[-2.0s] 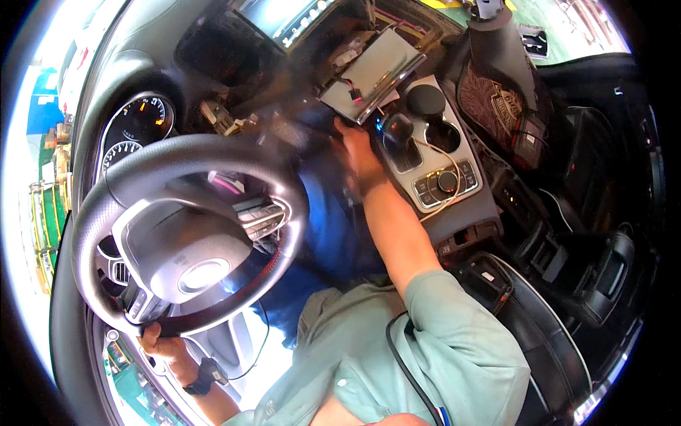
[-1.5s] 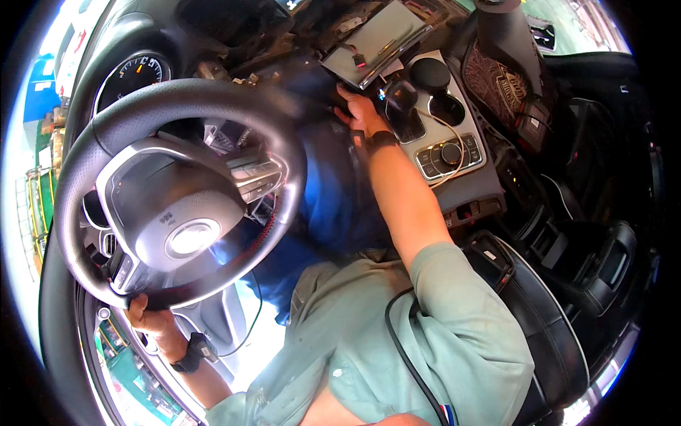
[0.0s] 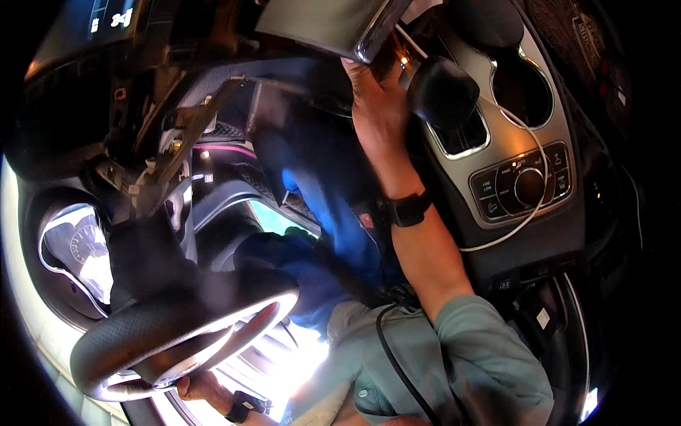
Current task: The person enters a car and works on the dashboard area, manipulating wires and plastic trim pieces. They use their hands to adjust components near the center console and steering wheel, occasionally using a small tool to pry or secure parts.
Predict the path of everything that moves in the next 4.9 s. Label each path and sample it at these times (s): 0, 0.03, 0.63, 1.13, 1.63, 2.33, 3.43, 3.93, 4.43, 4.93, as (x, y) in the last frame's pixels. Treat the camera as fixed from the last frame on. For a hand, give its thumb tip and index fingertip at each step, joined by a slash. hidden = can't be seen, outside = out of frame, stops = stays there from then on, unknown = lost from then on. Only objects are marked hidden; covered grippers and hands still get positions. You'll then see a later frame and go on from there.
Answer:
dark dashboard trim panel with pale clips: (194, 130) (195, 130) (201, 140) (197, 127) (198, 133) (198, 130) (191, 132) (203, 107) (172, 119) (172, 196)
left hand: (184, 378)/(165, 354) (185, 379)/(165, 354) (190, 375)/(172, 356) (191, 365)/(176, 351) (192, 367)/(180, 352) (193, 366)/(178, 347) (177, 403)/(151, 406) (238, 85)/(177, 75) (192, 86)/(174, 74) (233, 154)/(181, 101)
right hand: (349, 55)/(359, 30) (346, 60)/(356, 36) (295, 86)/(318, 55) (293, 77)/(320, 42) (299, 85)/(327, 57) (275, 85)/(285, 46) (265, 81)/(266, 57) (266, 83)/(252, 64) (262, 82)/(248, 64) (287, 93)/(274, 76)

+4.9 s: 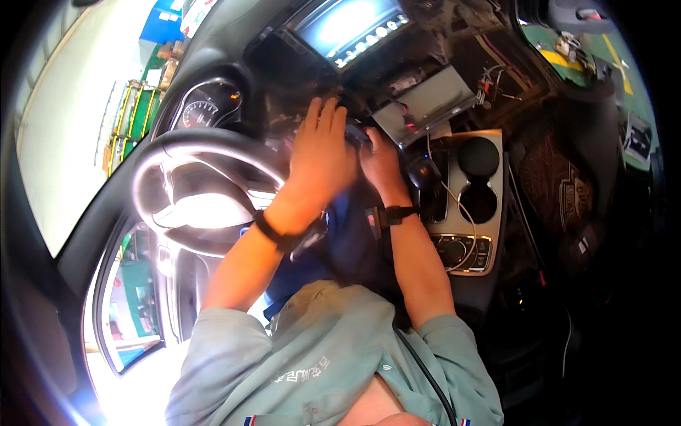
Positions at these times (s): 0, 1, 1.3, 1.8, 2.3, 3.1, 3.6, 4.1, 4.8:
dark dashboard trim panel with pale clips: (289, 136) (330, 130) (333, 130) (322, 131) (335, 145) (302, 122) (289, 103) (306, 112) (324, 119)
left hand: (343, 140)/(346, 110) (159, 168)/(152, 160) (163, 172)/(156, 165) (161, 178)/(153, 169) (156, 184)/(146, 181) (158, 169)/(151, 165) (162, 179)/(150, 173) (157, 184)/(140, 167) (159, 182)/(146, 171)
right hand: (368, 142)/(369, 129) (374, 145)/(385, 131) (376, 145)/(386, 131) (359, 133)/(366, 128) (369, 147)/(372, 140) (314, 138)/(316, 117) (294, 105)/(295, 90) (313, 136)/(317, 122) (285, 134)/(288, 128)

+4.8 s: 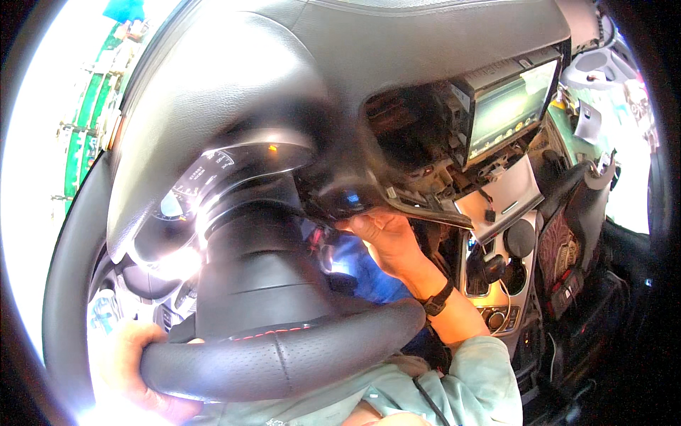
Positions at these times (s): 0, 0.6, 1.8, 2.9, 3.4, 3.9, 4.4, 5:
dark dashboard trim panel with pale clips: (410, 209) (411, 196) (403, 180) hidden hidden hidden (330, 175) (336, 180)
left hand: (174, 345)/(140, 330) (184, 348)/(157, 335) (146, 314)/(122, 293) (199, 321)/(201, 308) (240, 271)/(243, 263) (273, 260)/(270, 245) (333, 245)/(321, 216) (335, 256)/(325, 223)
right hand: (353, 223)/(341, 202) (357, 203)/(364, 206) (398, 215)/(392, 190) (358, 204)/(350, 188) (360, 186)/(351, 172) (364, 181)/(354, 169) (376, 186)/(367, 175) (362, 172)/(352, 165)

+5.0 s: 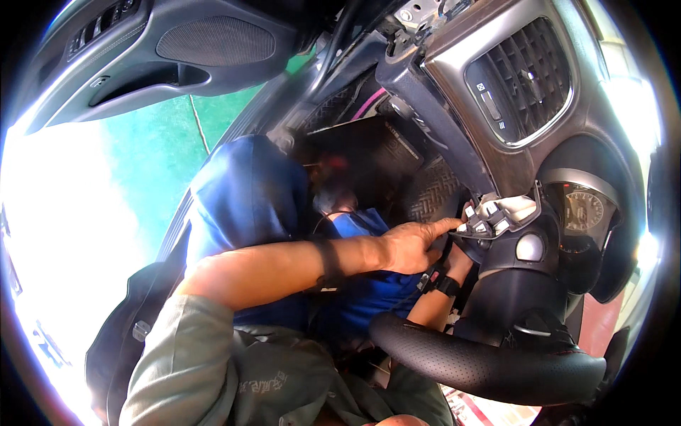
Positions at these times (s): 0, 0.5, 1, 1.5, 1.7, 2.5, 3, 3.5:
dark dashboard trim panel with pale clips: (492, 218) (490, 208) (491, 208) (490, 207) (492, 208) (488, 203) (480, 203) hidden
left hand: (436, 255)/(455, 222) (416, 187)/(414, 178) (448, 100)/(407, 50) (457, 109)/(408, 64) (457, 112)/(407, 65) (455, 108)/(432, 68) (455, 107)/(432, 64) (417, 80)/(402, 44)
right hand: (481, 222)/(479, 206) (482, 216)/(478, 200) (479, 213)/(475, 197) (480, 214)/(474, 199) (480, 214)/(474, 199) (474, 206)/(469, 195) (476, 211)/(470, 200) (474, 232)/(469, 220)

